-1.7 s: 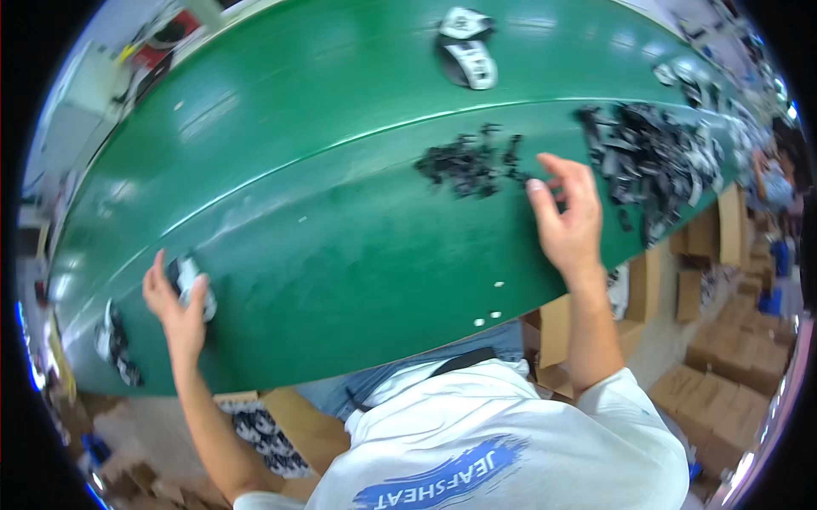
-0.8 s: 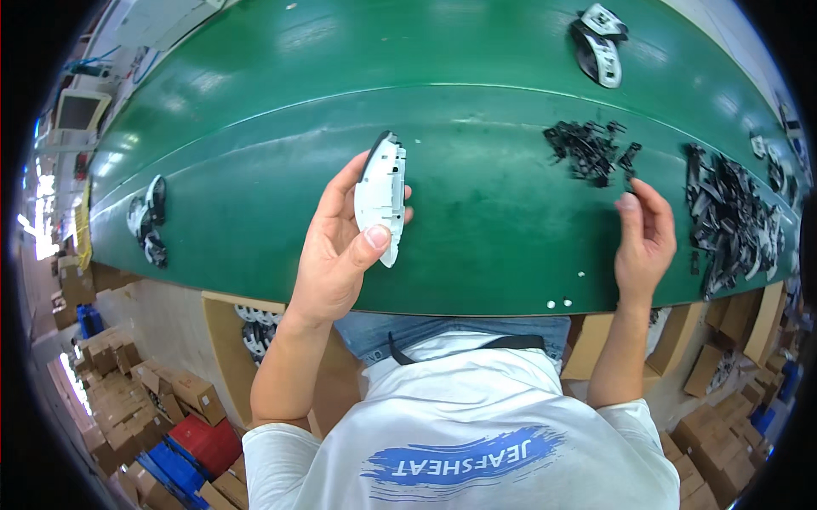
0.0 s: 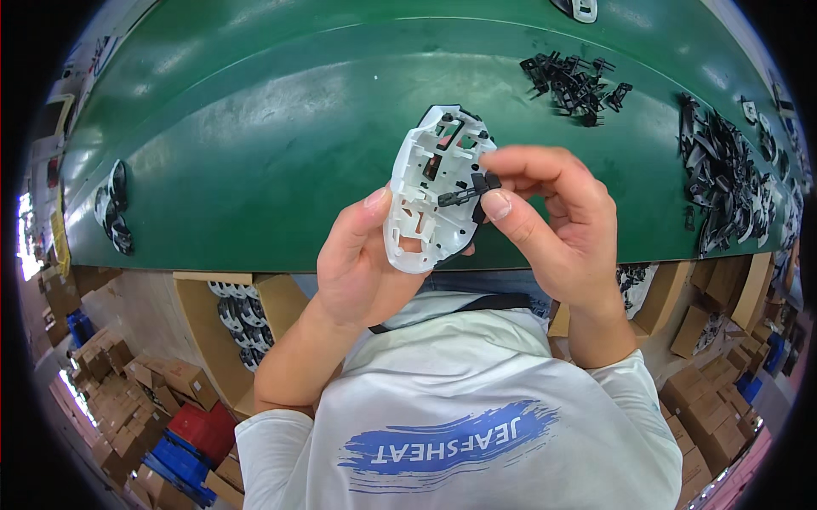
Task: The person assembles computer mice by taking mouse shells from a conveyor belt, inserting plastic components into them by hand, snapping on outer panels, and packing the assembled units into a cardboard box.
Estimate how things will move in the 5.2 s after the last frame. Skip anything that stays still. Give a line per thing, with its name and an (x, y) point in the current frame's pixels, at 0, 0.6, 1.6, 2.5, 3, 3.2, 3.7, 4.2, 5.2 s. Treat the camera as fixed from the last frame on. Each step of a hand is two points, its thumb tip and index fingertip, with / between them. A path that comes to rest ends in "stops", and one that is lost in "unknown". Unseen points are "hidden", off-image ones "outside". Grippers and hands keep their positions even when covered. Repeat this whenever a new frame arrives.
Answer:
white and black mouse shell: (437, 187) (444, 207) (455, 207) (453, 204) (454, 207) (448, 205) (442, 203) (447, 203) (404, 197)
small black plastic button insert: (468, 191) (453, 208) (452, 210) (447, 203) (453, 205) (448, 204) (443, 202) (448, 201) (453, 217)
left hand: (362, 192)/(447, 166) (399, 217)/(460, 169) (454, 248)/(448, 163) (448, 226)/(454, 173) (439, 224)/(445, 174) (432, 224)/(435, 175) (426, 217)/(417, 165) (434, 218)/(422, 166) (405, 212)/(390, 162)
right hand: (490, 204)/(488, 160) (471, 193)/(476, 181) (470, 207)/(470, 194) (471, 205)/(480, 202) (465, 240)/(475, 163) (460, 226)/(467, 157) (454, 220)/(456, 139) (463, 219)/(462, 127) (434, 223)/(433, 142)

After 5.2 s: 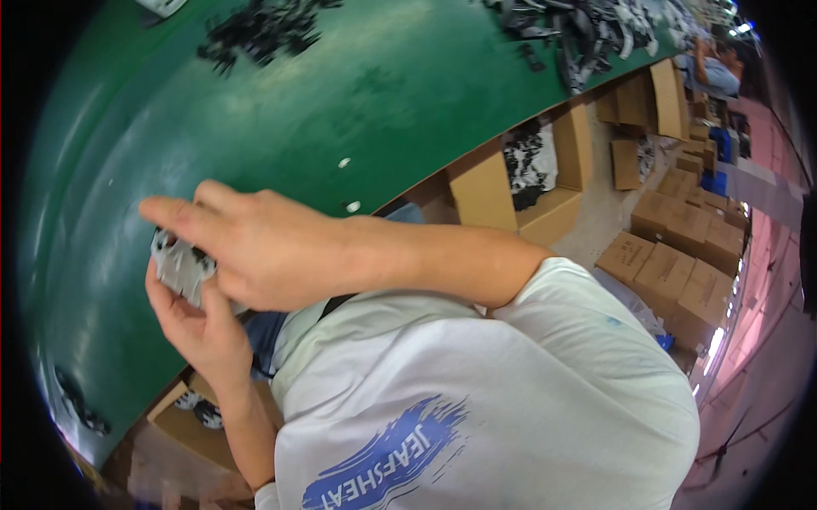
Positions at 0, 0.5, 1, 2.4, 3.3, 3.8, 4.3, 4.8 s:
white and black mouse shell: (185, 265) (217, 269) (203, 305) (200, 295) (213, 292) (187, 301) (191, 297) (204, 286)
small black plastic button insert: (217, 259) (217, 269) (201, 307) hidden (213, 303) (196, 299) (194, 310) (212, 288)
left hand: (205, 271)/(169, 237) (221, 296)/(182, 224) (128, 321)/(171, 223) (202, 306)/(160, 275) (229, 325)/(166, 257) (211, 332)/(140, 244) (224, 336)/(144, 252) (215, 306)/(152, 252)
right hand: (217, 270)/(157, 210) (235, 283)/(178, 189) (218, 308)/(166, 186) (221, 272)/(150, 253) (225, 270)/(160, 237) (237, 276)/(206, 277) (233, 280)/(211, 278) (225, 284)/(186, 234)

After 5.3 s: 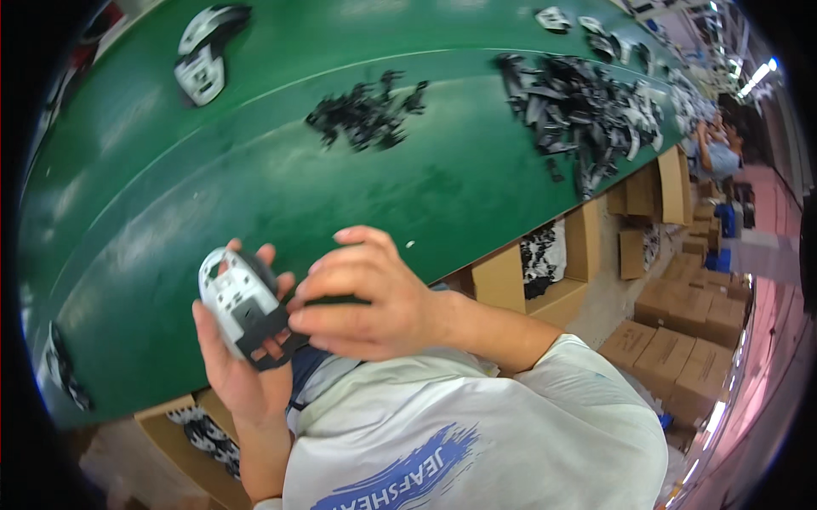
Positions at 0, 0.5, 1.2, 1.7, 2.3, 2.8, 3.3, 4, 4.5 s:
white and black mouse shell: (246, 307) (262, 303) (262, 305) (260, 305) (285, 304) (249, 315) (248, 321) (274, 300) (279, 306)
curved black mouse side panel: hidden hidden (477, 174) (468, 164) (343, 271) (285, 298) (281, 324) (299, 325) (310, 319)
left hand: (190, 304)/(233, 247) (215, 298)/(250, 243) (218, 297)/(248, 246) (218, 302)/(251, 248) (229, 291)/(274, 242) (256, 329)/(217, 277) (264, 350)/(209, 291) (218, 301)/(253, 276) (220, 317)/(249, 279)
right hand: (321, 329)/(301, 323) (520, 110)/(531, 101) (493, 122)/(496, 117) (484, 173)/(480, 149) (345, 245)/(303, 248) (311, 309)/(268, 284) (306, 340)/(272, 306) (327, 316)/(301, 308) (335, 309)/(308, 299)

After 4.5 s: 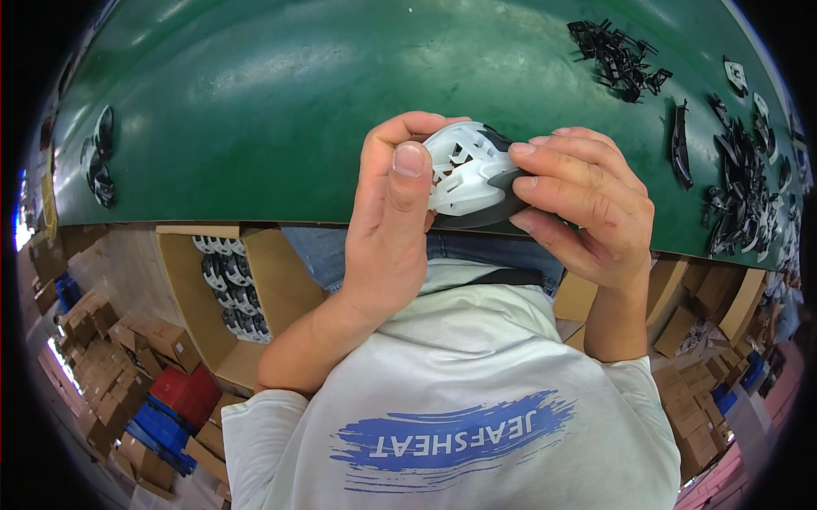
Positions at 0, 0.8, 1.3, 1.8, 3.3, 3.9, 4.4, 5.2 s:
white and black mouse shell: (472, 172) (472, 164) (466, 151) (471, 164) (478, 188) (493, 236) (475, 224) (473, 263)
curved black mouse side panel: (492, 207) (507, 188) (512, 180) (498, 199) (528, 215) (532, 288) (506, 272) (497, 310)
left hand: (398, 142)/(441, 124) (375, 129)/(435, 115) (350, 138)/(410, 97) (383, 132)/(439, 105) (519, 258)/(458, 113) (478, 329)/(442, 168) (476, 292)/(422, 160) (480, 358)/(460, 183)
right hand: (517, 212)/(519, 183) (525, 215)/(537, 166) (522, 199)/(545, 142) (523, 215)/(526, 184) (509, 235)/(529, 212) (510, 322)/(545, 152) (483, 292)/(498, 128) (490, 340)/(452, 177)

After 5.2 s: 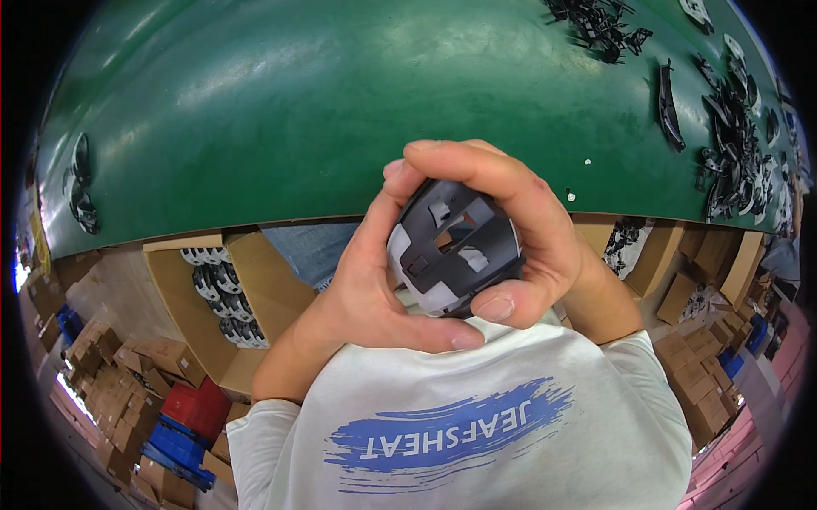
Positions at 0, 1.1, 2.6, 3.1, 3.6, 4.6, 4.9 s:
white and black mouse shell: (453, 246) (529, 188) (465, 182) (442, 177) (449, 148) (461, 154) (457, 109)
curved black mouse side panel: (485, 296) (533, 246) hidden (474, 158) (483, 126) (510, 204) (484, 153)
left hand: (472, 349)/(435, 161) (519, 269)/(477, 106) (467, 116)/(454, 112) (392, 101)/(426, 107) (383, 69)/(437, 75) (309, 133)/(342, 55) (486, 186)/(386, 68)
right hand: (479, 330)/(418, 152) (556, 297)/(572, 100) (510, 73)/(437, 64) (460, 57)/(413, 52) (509, 23)/(419, 20) (613, 180)/(396, 69) (539, 78)/(419, 48)

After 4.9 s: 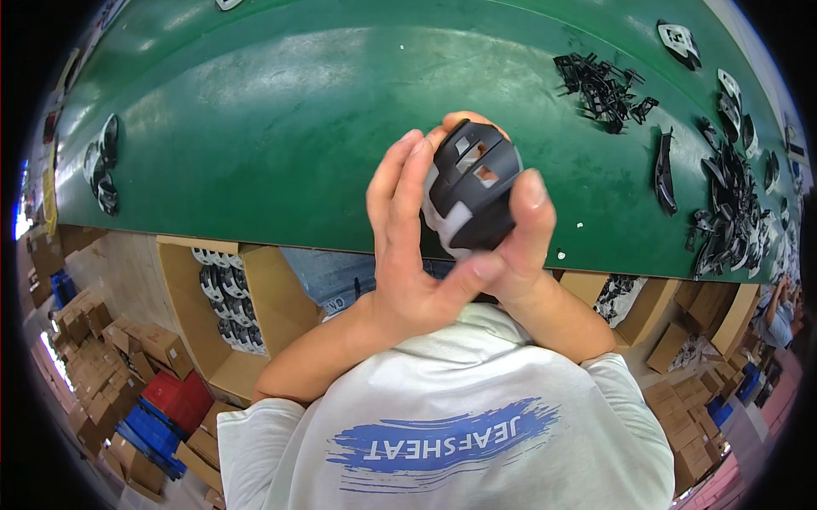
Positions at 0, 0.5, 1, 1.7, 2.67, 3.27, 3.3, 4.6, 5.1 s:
white and black mouse shell: (471, 185) (345, 212) (197, 320) (228, 290) hidden hidden hidden hidden hidden
white and black mouse shell: hidden hidden outside outside outside (298, 83) (300, 82) (236, 96) (236, 96)
white and black mouse shell: hidden hidden (170, 26) (170, 26) hidden hidden hidden (466, 191) (468, 222)
small black plastic button insert: hidden hidden hidden hidden hidden hidden hidden (491, 208) (464, 223)
left hand: (485, 251)/(419, 142) (268, 211)/(345, 167) (197, 319)/(191, 317) (235, 292)/(213, 290) outside (255, 127)/(287, 40) (255, 136)/(293, 44) (410, 142)/(484, 142) (417, 171)/(494, 173)
right hand: (539, 171)/(447, 118) (401, 212)/(368, 144) (429, 147)/(419, 122) (372, 186)/(359, 163) (403, 228)/(390, 205) (412, 228)/(401, 204) (418, 228)/(407, 204) (522, 227)/(525, 199) (496, 225)/(485, 208)

